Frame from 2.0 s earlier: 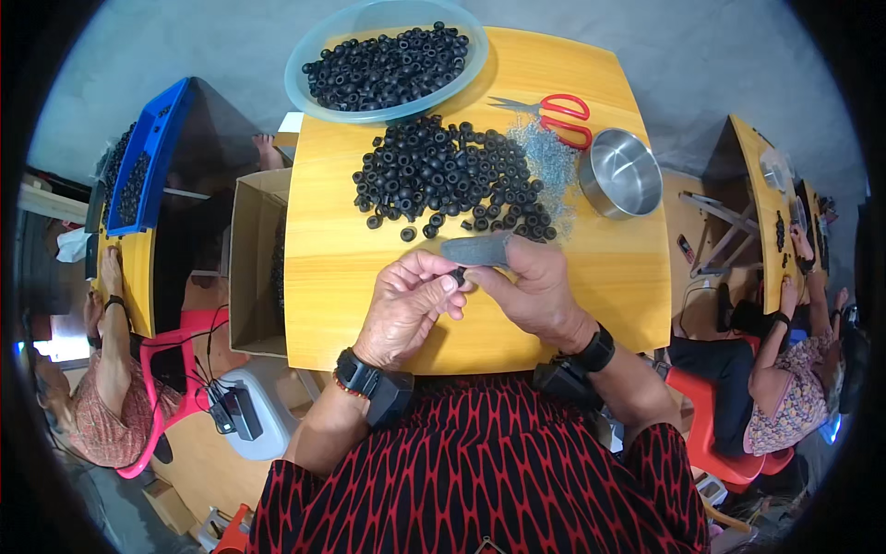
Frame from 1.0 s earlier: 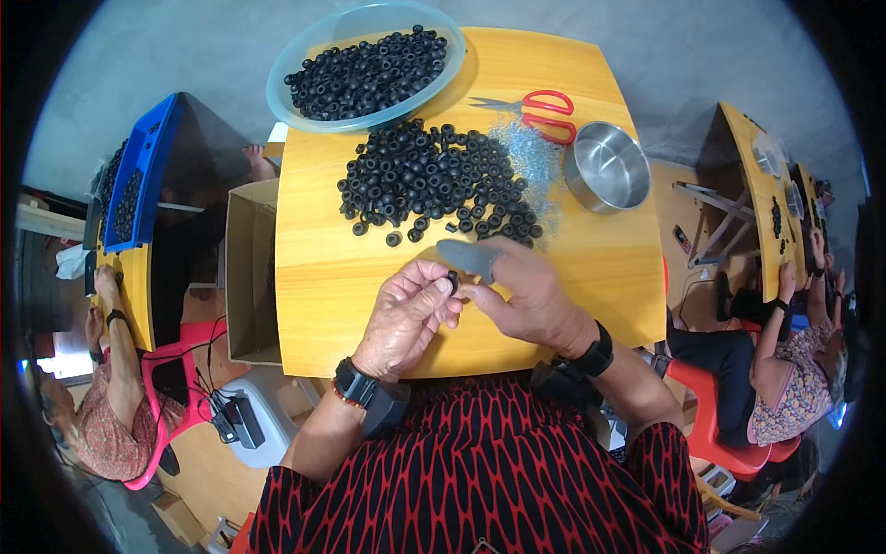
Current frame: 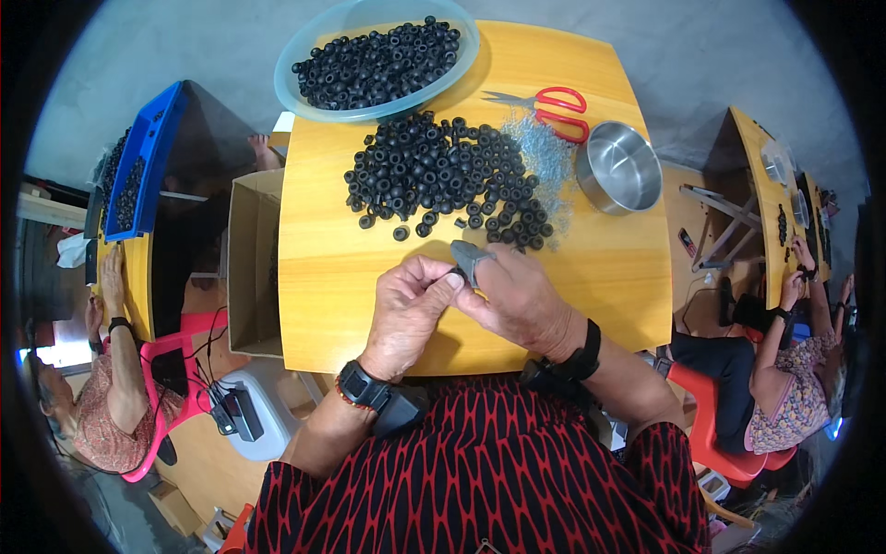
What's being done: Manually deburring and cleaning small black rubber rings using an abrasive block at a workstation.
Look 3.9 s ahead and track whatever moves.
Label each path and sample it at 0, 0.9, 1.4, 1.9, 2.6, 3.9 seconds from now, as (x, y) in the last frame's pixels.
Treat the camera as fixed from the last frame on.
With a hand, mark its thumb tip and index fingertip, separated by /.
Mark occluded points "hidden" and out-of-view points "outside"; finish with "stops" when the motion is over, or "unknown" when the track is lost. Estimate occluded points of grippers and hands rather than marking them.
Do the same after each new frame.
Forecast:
left hand: (454, 277)/(458, 274) (448, 267)/(448, 267) (454, 269)/(454, 267) (445, 268)/(445, 265) (448, 271)/(448, 263) (443, 267)/(448, 258)
right hand: (463, 293)/(476, 272) (454, 288)/(470, 266) (457, 283)/(473, 263) (449, 284)/(467, 267) (462, 271)/(486, 268) (475, 258)/(474, 249)

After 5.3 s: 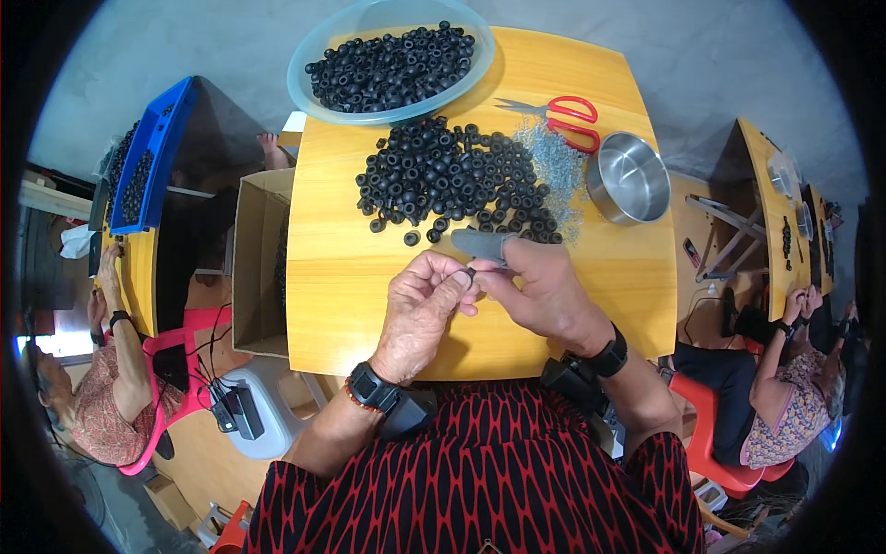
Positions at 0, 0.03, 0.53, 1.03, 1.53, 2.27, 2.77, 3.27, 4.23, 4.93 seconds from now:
black rubber ring: (468, 274) (469, 274) (467, 272) (465, 277) (468, 278) (464, 273) (459, 270) (457, 270) (253, 297) (198, 286)
left hand: (462, 275)/(464, 274) (463, 274)/(465, 275) (456, 266)/(460, 265) (456, 271)/(460, 275) (454, 275)/(464, 278) (459, 274)/(465, 276) (451, 271)/(457, 274) (447, 272)/(455, 274) (247, 303)/(255, 304) (192, 291)/(200, 288)
right hand: (484, 277)/(503, 272) (483, 277)/(504, 272) (465, 295)/(476, 266) (469, 302)/(477, 274) (470, 297)/(477, 260) (465, 292)/(485, 274) (460, 290)/(478, 272) (453, 292)/(475, 274) (472, 335)/(471, 321) (484, 328)/(488, 326)

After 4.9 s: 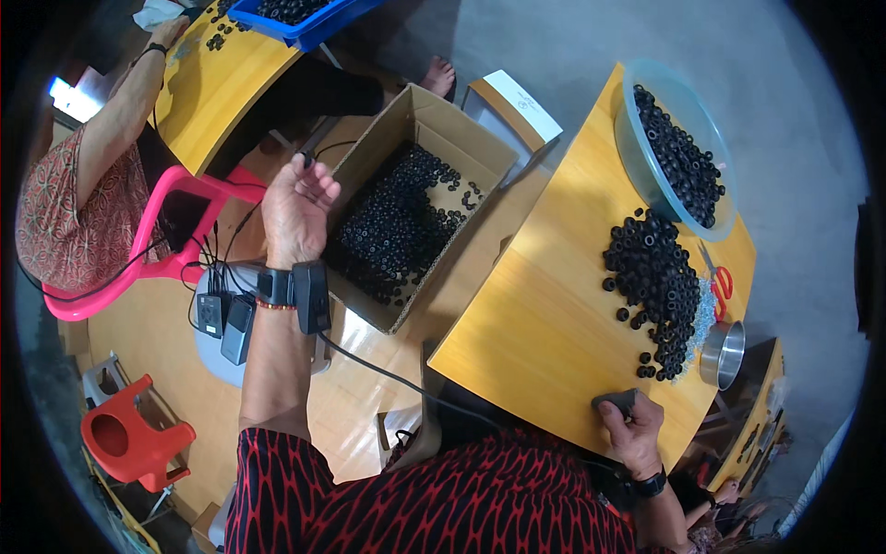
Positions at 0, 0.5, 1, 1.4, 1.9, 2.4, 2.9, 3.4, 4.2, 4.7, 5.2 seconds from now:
open cardboard box: (403, 211) (403, 211) (403, 211) (398, 195) (410, 187) (410, 191) (409, 195) (409, 197) (416, 204) (419, 210) (412, 210)
left hand: (294, 159)/(306, 163) (376, 216)/(380, 222) (399, 218)/(387, 215) (454, 245)/(448, 244) (456, 257)/(450, 240) (450, 275)/(460, 236) (460, 276)/(465, 239) (470, 280)/(470, 243) (491, 288)/(483, 251) (492, 298)/(486, 256) (487, 291)/(480, 251)

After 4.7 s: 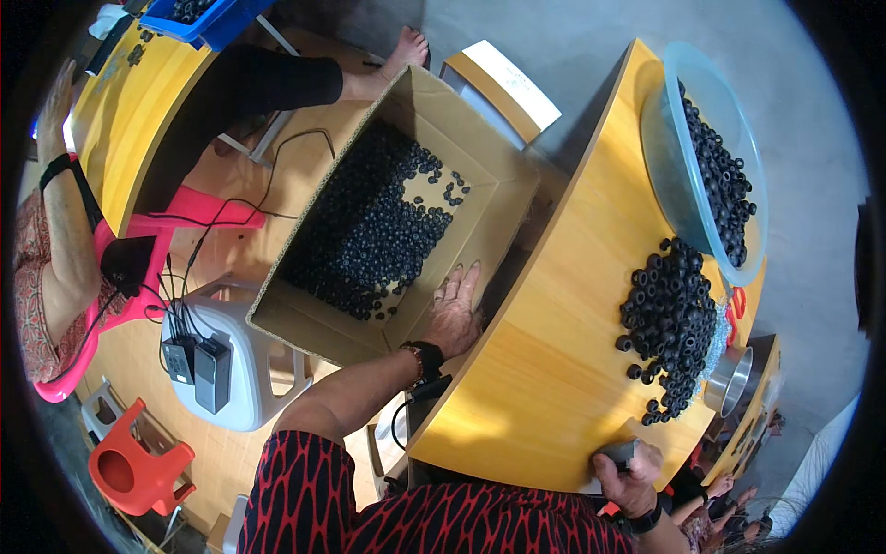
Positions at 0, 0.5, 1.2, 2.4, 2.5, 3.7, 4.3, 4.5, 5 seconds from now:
open cardboard box: (390, 220) (383, 220) (373, 215) stops
left hand: (481, 312)/(472, 265) (475, 305)/(465, 259) (434, 252)/(442, 243) (428, 253)/(443, 217) (421, 257)/(437, 226) (415, 260)/(434, 240) (379, 246)/(380, 238) (381, 250)/(381, 237) (378, 291)/(387, 282)

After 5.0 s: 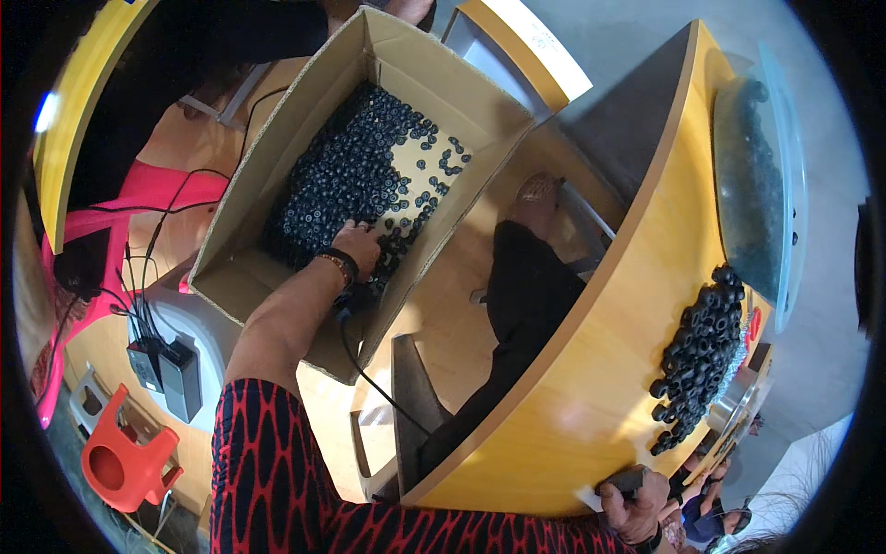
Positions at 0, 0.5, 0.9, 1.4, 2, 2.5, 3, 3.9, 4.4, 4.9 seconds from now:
left hand: (361, 270)/(370, 259) (442, 184)/(454, 149) (403, 227)/(429, 200) (357, 224)/(365, 185) (332, 273)/(339, 246) (367, 277)/(381, 241) (355, 295)/(348, 272) (439, 327)/(424, 304) (367, 310)/(365, 304) outside
right hand: (599, 492)/(617, 490) (604, 488)/(612, 484) (603, 490)/(609, 481) (597, 484)/(609, 487) (600, 484)/(618, 482) (603, 483)/(618, 482) (598, 480)/(611, 482) (604, 459)/(612, 460) (614, 470)/(620, 459) (612, 494)/(633, 475)

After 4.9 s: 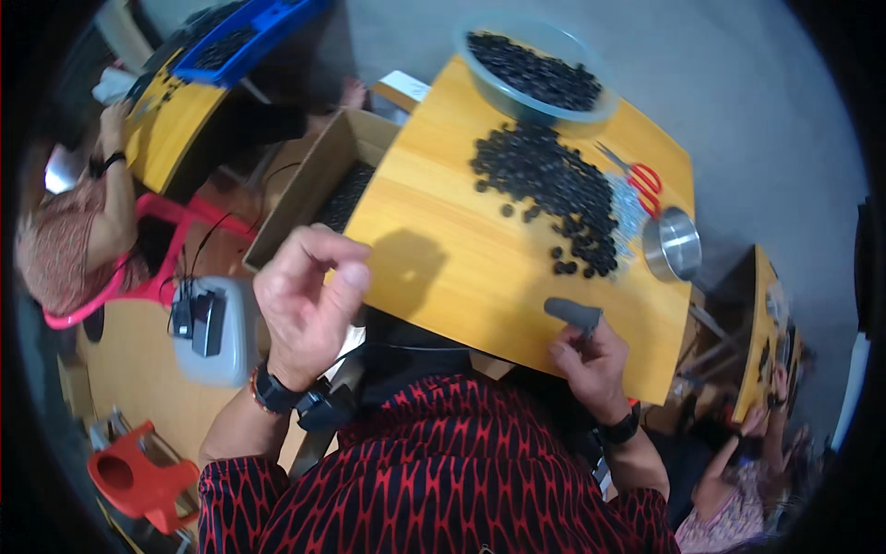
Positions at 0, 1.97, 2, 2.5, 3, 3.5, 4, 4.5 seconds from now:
left hand: (357, 262)/(358, 255) (530, 283)/(533, 285) (529, 283)/(533, 285) (533, 292)/(526, 287) (529, 289)/(527, 281) (534, 293)/(532, 285) (531, 292)/(534, 284) (533, 287)/(534, 278)
right hand: (558, 346)/(561, 309) (635, 296)/(649, 275) (633, 294)/(647, 272) (622, 284)/(631, 281) (637, 288)/(651, 268) (571, 304)/(587, 296) (563, 306)/(578, 301) (553, 297)/(563, 282)

